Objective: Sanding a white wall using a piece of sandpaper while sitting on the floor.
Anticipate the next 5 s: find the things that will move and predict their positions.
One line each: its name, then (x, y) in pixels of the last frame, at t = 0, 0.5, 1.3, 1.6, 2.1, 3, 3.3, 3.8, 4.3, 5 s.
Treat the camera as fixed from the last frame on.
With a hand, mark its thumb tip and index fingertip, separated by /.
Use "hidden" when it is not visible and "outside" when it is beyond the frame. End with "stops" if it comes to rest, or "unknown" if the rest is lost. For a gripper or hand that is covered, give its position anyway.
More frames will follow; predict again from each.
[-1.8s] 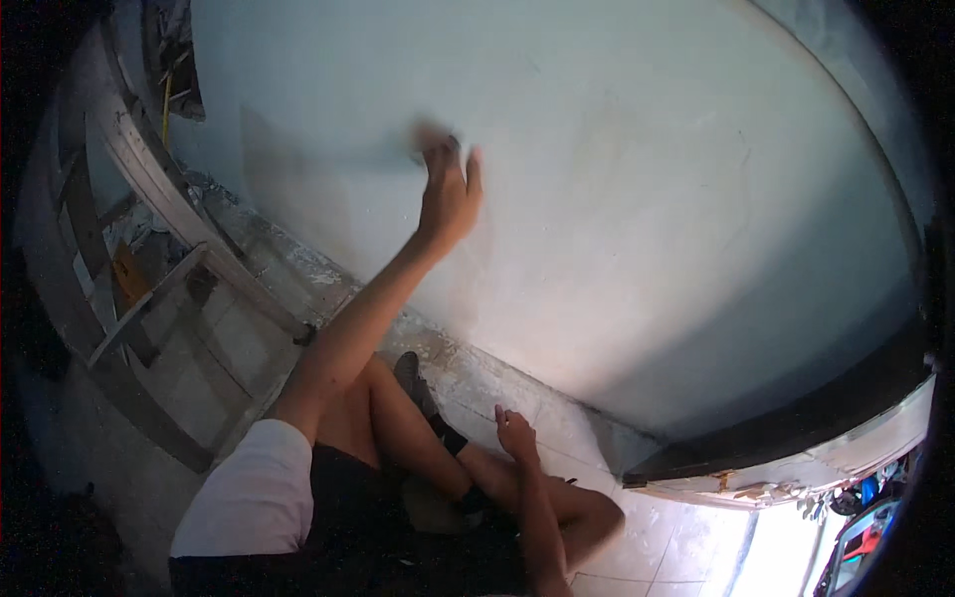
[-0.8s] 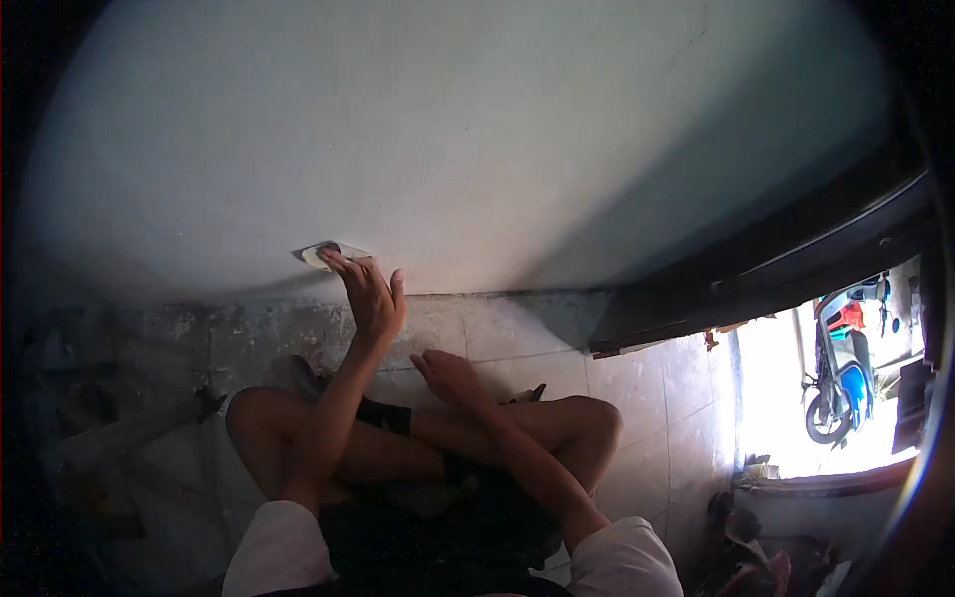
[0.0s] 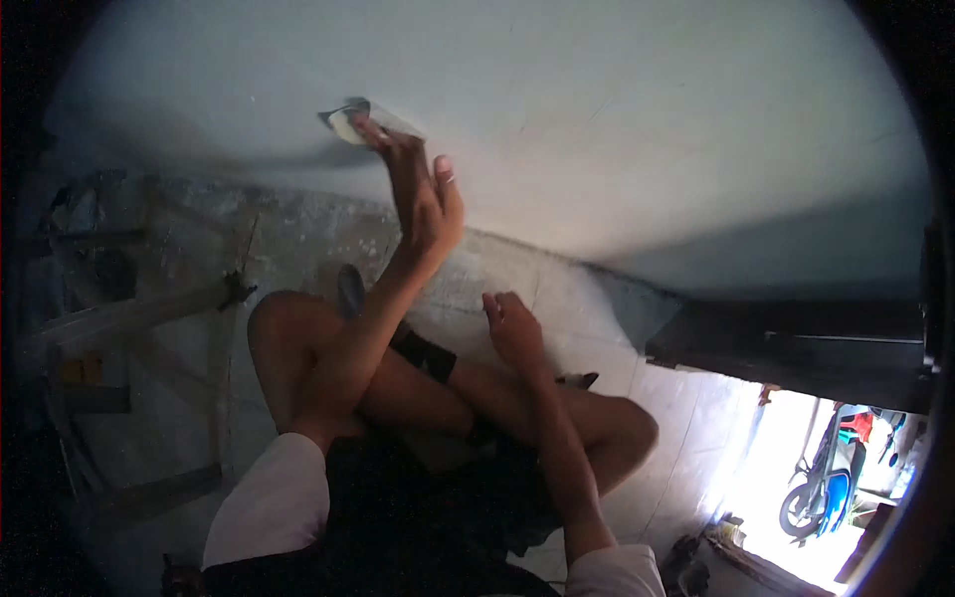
folded piece of sandpaper: (363, 124) (426, 202) (428, 201) (421, 185) (405, 198) (400, 205) (388, 202) (403, 194) (398, 190) (385, 176)
left hand: (454, 162)/(419, 137) (444, 187)/(432, 176) (358, 182)/(408, 178) (354, 178)/(404, 168) (351, 182)/(387, 172) (360, 184)/(387, 187) (357, 181)/(386, 188) (356, 173)/(391, 172) (346, 178)/(383, 174) (333, 167)/(369, 161)

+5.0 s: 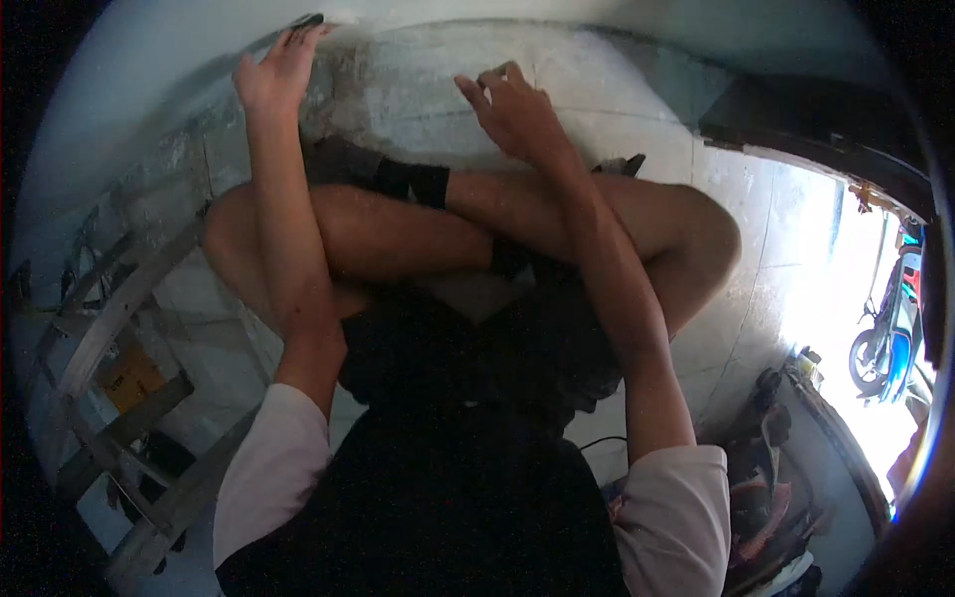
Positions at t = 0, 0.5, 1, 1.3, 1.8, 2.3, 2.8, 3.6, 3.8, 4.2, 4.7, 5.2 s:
folded piece of sandpaper: (307, 25) (325, 31) (303, 22) (322, 34) (307, 18) (332, 36) (334, 41) (329, 37) (328, 35) (323, 44) (332, 39) (333, 42)
left hand: (244, 50)/(286, 23) (260, 48)/(304, 27) (231, 43)/(282, 12) (257, 44)/(303, 25) (249, 44)/(297, 11) (272, 39)/(310, 19) (268, 49)/(308, 30) unknown
right hand: (467, 82)/(473, 77) (456, 81)/(479, 83) (457, 85)/(484, 91) (451, 92)/(479, 93) (459, 84)/(486, 90) (460, 75)/(485, 84) (455, 78)/(481, 98) (457, 82)/(484, 99) (460, 76)/(491, 98) (465, 78)/(493, 101) (462, 87)/(487, 99) (460, 90)/(482, 98)

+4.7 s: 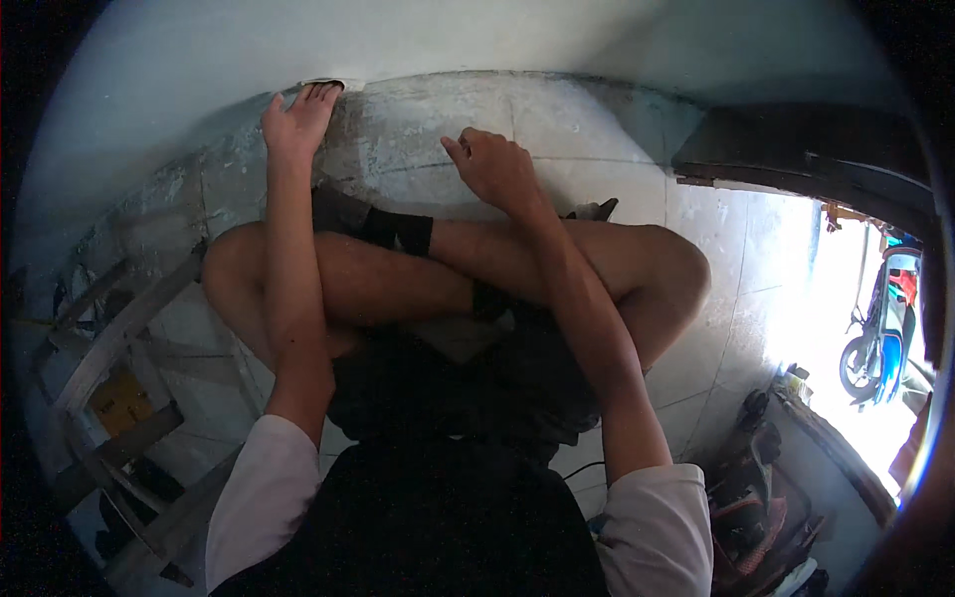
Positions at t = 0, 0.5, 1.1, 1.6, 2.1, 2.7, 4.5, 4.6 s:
folded piece of sandpaper: (325, 87) (325, 89) (315, 85) (329, 80) (268, 76) (256, 53) (274, 57) (260, 58)
left hand: (277, 88)/(314, 76) (276, 92)/(312, 78) (263, 96)/(302, 79) (265, 83)/(312, 62) (288, 57)/(270, 58) (310, 45)/(264, 43) (341, 30)/(294, 32) (315, 31)/(274, 35)
right hand: (445, 139)/(468, 150) (444, 142)/(464, 149) (444, 147)/(464, 153) (445, 152)/(466, 151) (451, 160)/(474, 164) (466, 140)/(485, 145) (454, 140)/(461, 135) (455, 139)/(461, 134)

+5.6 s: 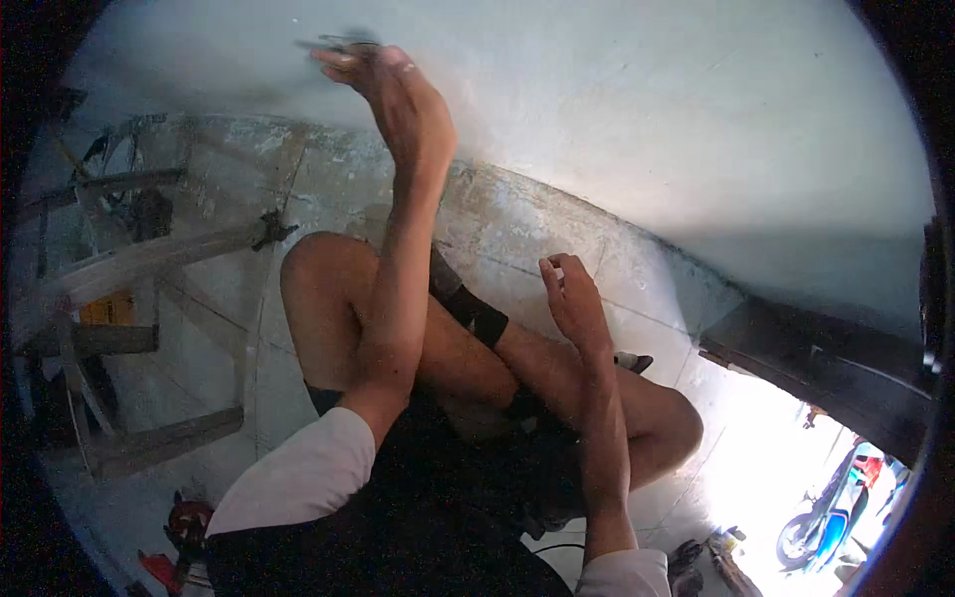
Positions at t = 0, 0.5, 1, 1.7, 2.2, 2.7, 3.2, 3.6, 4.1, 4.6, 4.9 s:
folded piece of sandpaper: (351, 55) (388, 38) (469, 77) (380, 28) (363, 14) outside hidden hidden hidden hidden hidden
left hand: (423, 54)/(364, 32) (487, 53)/(413, 17) (561, 104)/(496, 62) (447, 30)/(388, 12) (483, 22)/outside outside unknown
right hand: (545, 260)/(552, 259) (545, 263)/(552, 262) (532, 275)/(540, 275) (535, 276)/(537, 273) (537, 273)/(537, 268) (533, 269)/(536, 264) (527, 265)/(535, 265) stops

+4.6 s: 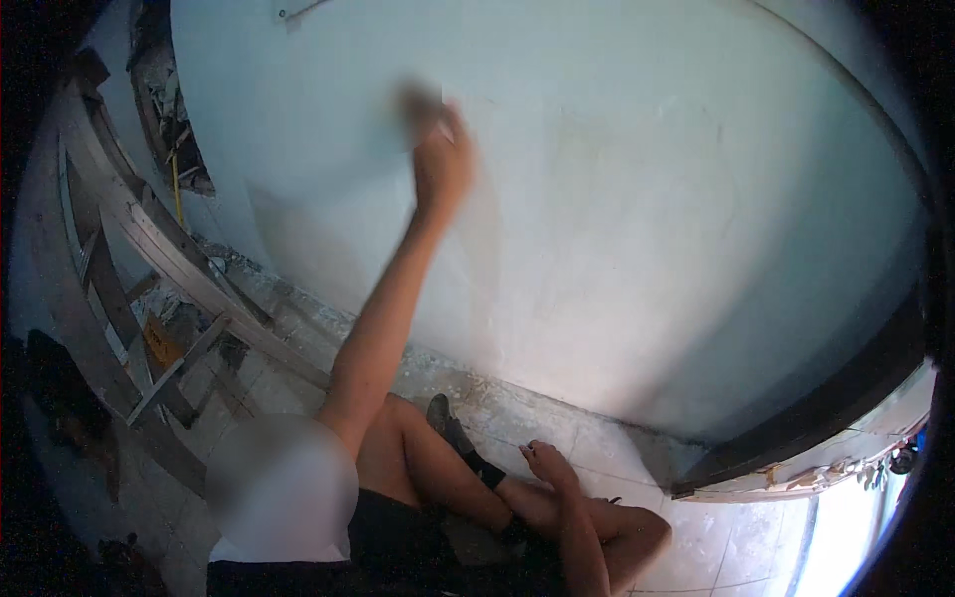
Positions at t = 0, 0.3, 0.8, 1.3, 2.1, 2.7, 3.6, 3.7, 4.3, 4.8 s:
folded piece of sandpaper: (419, 107) (374, 86) (444, 88) (481, 109) (505, 91) (596, 186) (513, 117) (492, 107) (484, 69) (590, 89)
left hand: (469, 112)/(433, 91) (428, 80)/(389, 66) (492, 108)/(459, 74) (525, 123)/(497, 77) (560, 129)/(536, 79) (621, 218)/(619, 164) (554, 125)/(524, 80) (533, 116)/(502, 73) (544, 85)/(493, 46) (647, 139)/(635, 81)
right hand: (522, 443)/(530, 449) (521, 447)/(530, 455) (528, 440)/(536, 446) (524, 441)/(531, 446) (516, 439)/(524, 446) (511, 449)/(517, 438) stops

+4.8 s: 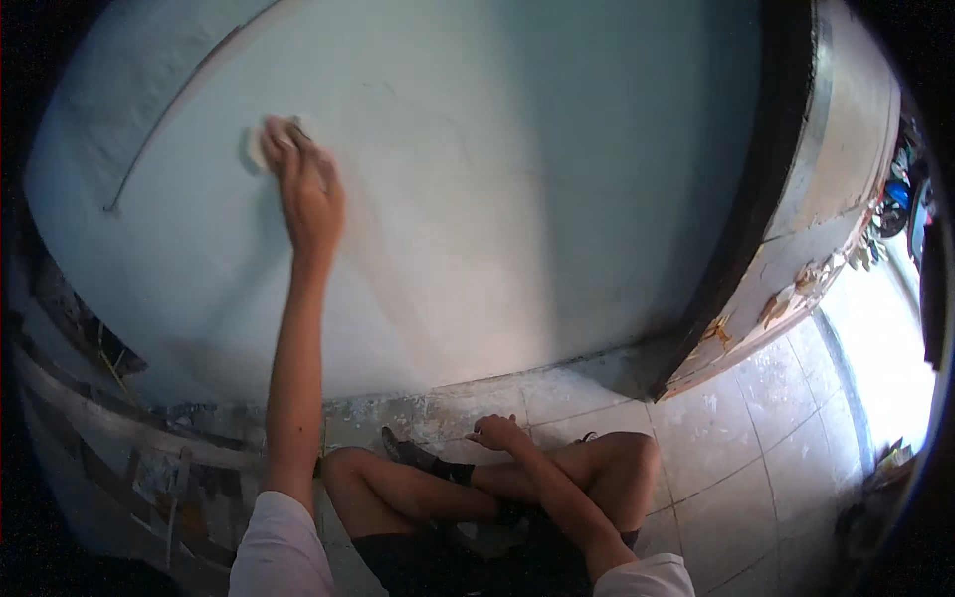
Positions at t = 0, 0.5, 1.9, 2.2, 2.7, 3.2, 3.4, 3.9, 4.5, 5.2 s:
folded piece of sandpaper: (279, 145) (282, 124) (427, 133) (348, 157) (391, 242) (407, 243) (522, 222) (547, 136) (493, 139) (423, 103)
left hand: (348, 141)/(312, 107) (359, 130)/(302, 101) (460, 159)/(427, 107) (395, 179)/(354, 134) (408, 273)/(390, 233) (398, 344)/(389, 322) (414, 399)/(415, 394) (452, 412)/(458, 414) (457, 416)/(459, 419) (453, 417)/(457, 412)
right hand: (465, 433)/(478, 430) (469, 437)/(485, 434) (470, 440)/(484, 432) (469, 431)/(481, 420) (430, 348)/(417, 306) (424, 292)/(416, 241) (494, 255)/(514, 215) (510, 166)/(545, 129) (416, 166)/(476, 114) (370, 163)/(416, 94)

